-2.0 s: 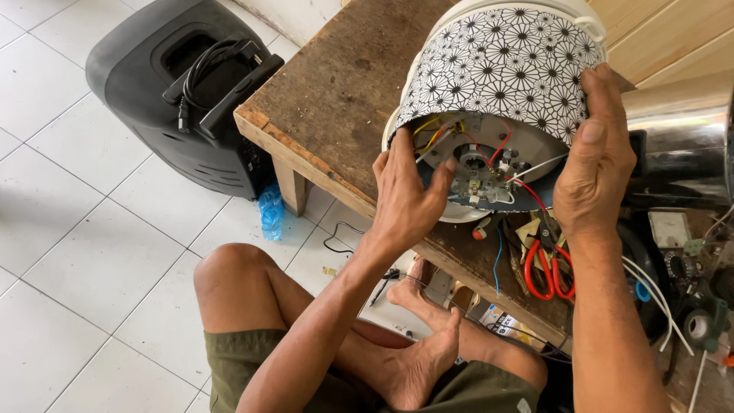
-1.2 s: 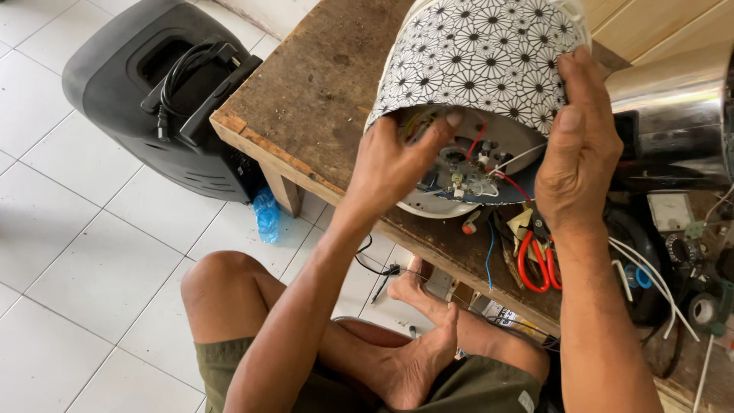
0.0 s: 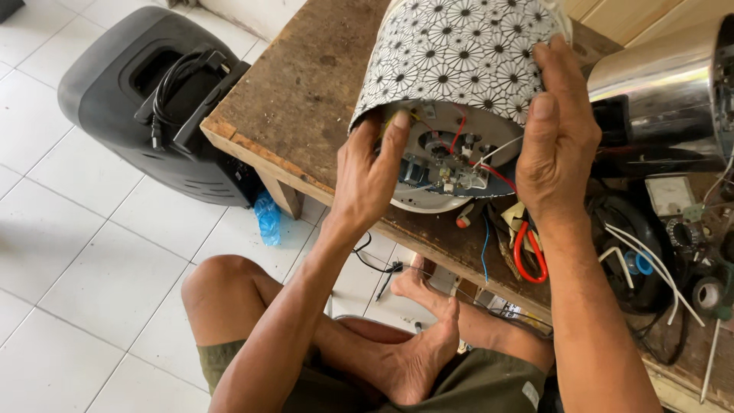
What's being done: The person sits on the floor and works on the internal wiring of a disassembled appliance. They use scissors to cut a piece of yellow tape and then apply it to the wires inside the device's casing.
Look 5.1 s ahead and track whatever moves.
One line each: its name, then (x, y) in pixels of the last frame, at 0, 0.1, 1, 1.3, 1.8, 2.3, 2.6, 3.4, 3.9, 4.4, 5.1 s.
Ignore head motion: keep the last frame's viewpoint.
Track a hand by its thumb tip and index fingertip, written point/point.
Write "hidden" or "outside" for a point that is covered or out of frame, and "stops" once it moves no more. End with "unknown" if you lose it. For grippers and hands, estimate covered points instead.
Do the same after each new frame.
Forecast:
left hand: (400, 117)/(384, 154) (398, 125)/(390, 152) (417, 150)/(394, 134) (408, 152)/(391, 137) (435, 120)/(423, 144) (446, 124)/(403, 145) (471, 128)/(414, 142) (509, 141)/(455, 147) (426, 114)/(387, 148) (391, 115)/(373, 154) (348, 172)/(349, 146)

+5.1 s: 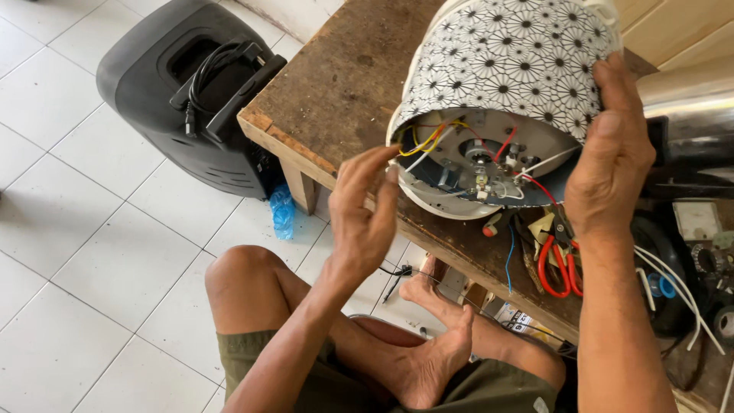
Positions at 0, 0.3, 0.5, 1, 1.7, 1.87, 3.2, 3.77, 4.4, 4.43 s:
floral-patterned rice cooker: (502, 103) (507, 104) (507, 106) (508, 105) (509, 103) (510, 105) (484, 99) (488, 79) stops
left hand: (393, 172)/(395, 147) (443, 159)/(416, 157) (450, 150)/(443, 143) (442, 158)/(412, 169) (439, 160)/(423, 134) (447, 155)/(433, 151) (414, 122)/(412, 97) (439, 81)/(432, 121) (477, 44)/(461, 33) (498, 42)/(478, 17)
right hand: (609, 119)/(600, 68) (612, 118)/(600, 70) (612, 119)/(600, 71) (610, 119)/(600, 71) (606, 121)/(601, 65) (608, 123)/(600, 69) (597, 171)/(599, 132) (644, 88)/(629, 117) (651, 63)/(634, 124) (647, 67)/(633, 127)

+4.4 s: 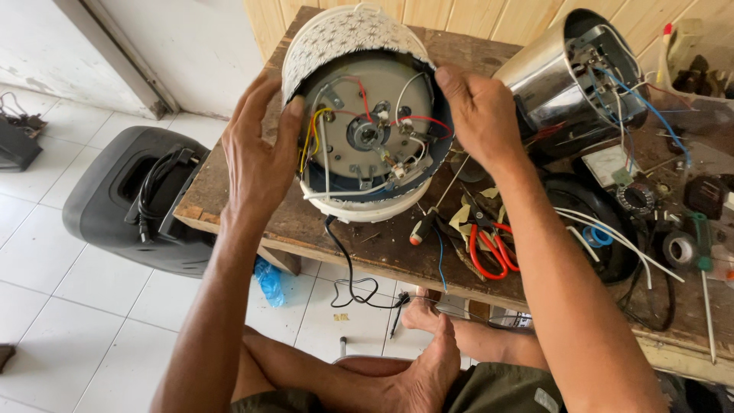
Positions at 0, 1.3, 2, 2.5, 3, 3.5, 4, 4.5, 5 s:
floral-patterned rice cooker: (365, 111) (370, 116) (367, 120) (371, 122) (374, 129) stops
red-handled scissors: (484, 234) (484, 234) (484, 234) (484, 234) (489, 231) (480, 227) (562, 230) (567, 230) (579, 235)
long strip of yellow tape: (460, 216) (460, 216) (460, 216) (460, 216) (460, 216) (474, 213) (464, 235) (468, 234) (438, 245)
left hand: (304, 101)/(293, 86) (406, 78)/(402, 57) (406, 99)/(405, 71) (416, 111)/(413, 88) (405, 138)/(393, 101) (464, 235)/(455, 197) (436, 234)/(434, 218) (439, 242)/(439, 231) (418, 251)/(415, 241)
right hand: (443, 74)/(467, 118) (424, 167)/(433, 101) (408, 168)/(414, 106) (402, 169)/(411, 128) (501, 244)/(501, 228) (491, 257)/(498, 228) (561, 260)/(569, 227) (571, 247)/(579, 229) (496, 261)/(488, 262)

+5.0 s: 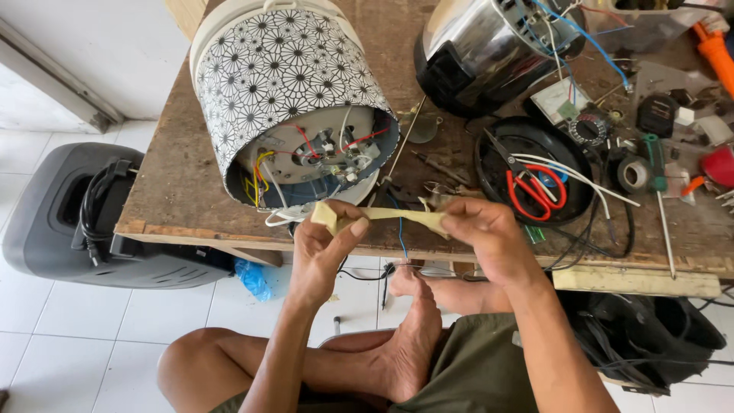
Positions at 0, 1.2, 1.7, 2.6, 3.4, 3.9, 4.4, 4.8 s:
red-handled scissors: (523, 179) (523, 179) (523, 179) (523, 162) (480, 237) (476, 234) (475, 218) (456, 212)
long strip of yellow tape: (384, 215) (417, 249) (447, 212) (424, 211) (419, 224) (416, 224) (421, 209) (430, 212)
small crumpled yellow tape scrap: hidden hidden hidden hidden hidden hidden (460, 163) (447, 157)
left hand: (361, 225)/(359, 215) (416, 209)/(424, 214) (438, 213)/(444, 216) (436, 184)/(439, 184) (442, 185)/(447, 188) (439, 183)/(440, 187) (416, 156)/(431, 169) (405, 160)/(425, 167)
right hand: (444, 220)/(438, 223) (414, 267)/(411, 278) (456, 191)/(457, 192) (534, 183)/(536, 152) (464, 238)/(457, 238) (459, 233)/(454, 237) (433, 225)/(445, 198) (422, 211)/(436, 188)

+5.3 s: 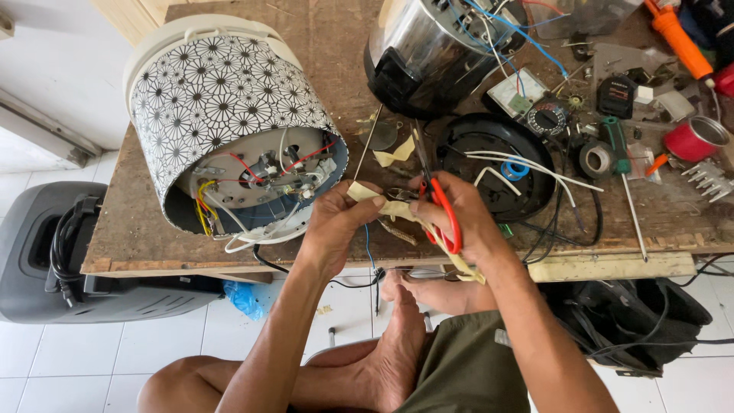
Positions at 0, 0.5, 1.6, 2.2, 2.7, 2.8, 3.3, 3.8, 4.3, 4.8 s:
red-handled scissors: (434, 193) (494, 205) (403, 238) (397, 234) (378, 196) (362, 202) (350, 196) stops
long strip of yellow tape: (407, 215) (400, 179) (414, 206) (436, 212) (432, 155) (434, 160) (413, 208) (406, 252) (411, 237) (385, 270)
small crumpled yellow tape scrap: (395, 153) (489, 134) hidden hidden hidden hidden hidden hidden hidden hidden
short piece of yellow tape: hidden hidden hidden (351, 198) (334, 225) (329, 226) (330, 225) (367, 238) (397, 215) (359, 174)
left hand: (382, 201)/(377, 190) (372, 176)/(374, 174) (364, 188)/(366, 186) (348, 195)/(349, 194) (339, 221)/(338, 214) (333, 224)/(331, 216) (333, 224)/(337, 216) (373, 240)/(371, 221) (310, 255)/(301, 216) (237, 109)/(236, 63)
right hand: (411, 206)/(414, 184) (463, 193)/(461, 194) (387, 224)/(385, 248) (385, 225)/(391, 237) (400, 196)/(408, 179) (391, 205)/(391, 190) (415, 185)/(400, 179) (397, 237)/(392, 214) (426, 222)/(430, 210) (389, 185)/(391, 181)

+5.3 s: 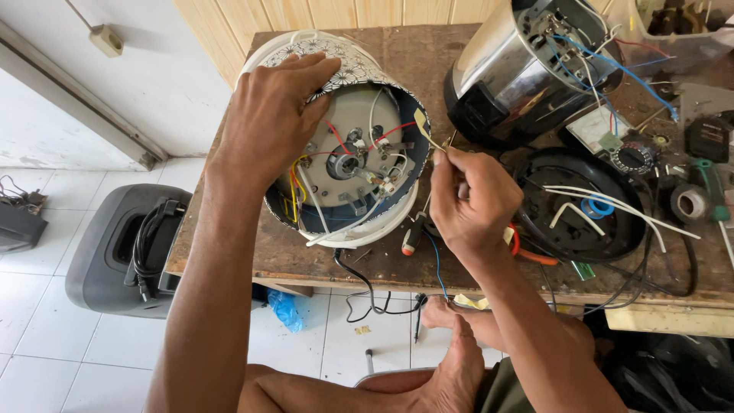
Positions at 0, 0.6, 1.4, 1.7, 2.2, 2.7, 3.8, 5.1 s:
short piece of yellow tape: (425, 128) (399, 113) (396, 104) (392, 103) (392, 102) (395, 106) hidden hidden
left hand: (328, 101)/(338, 58) (322, 104)/(340, 59) (328, 108)/(340, 63) (327, 108)/(341, 62) (320, 110)/(340, 63) (320, 117)/(340, 64) (344, 140)/(358, 90) (357, 157)/(374, 113)
right hand: (443, 152)/(446, 160) (406, 138)/(412, 142) (401, 112)/(403, 117) (401, 115)/(399, 114) (397, 118)/(394, 120) (423, 145)/(410, 127) (379, 148)/(378, 131) (373, 166)/(379, 138)

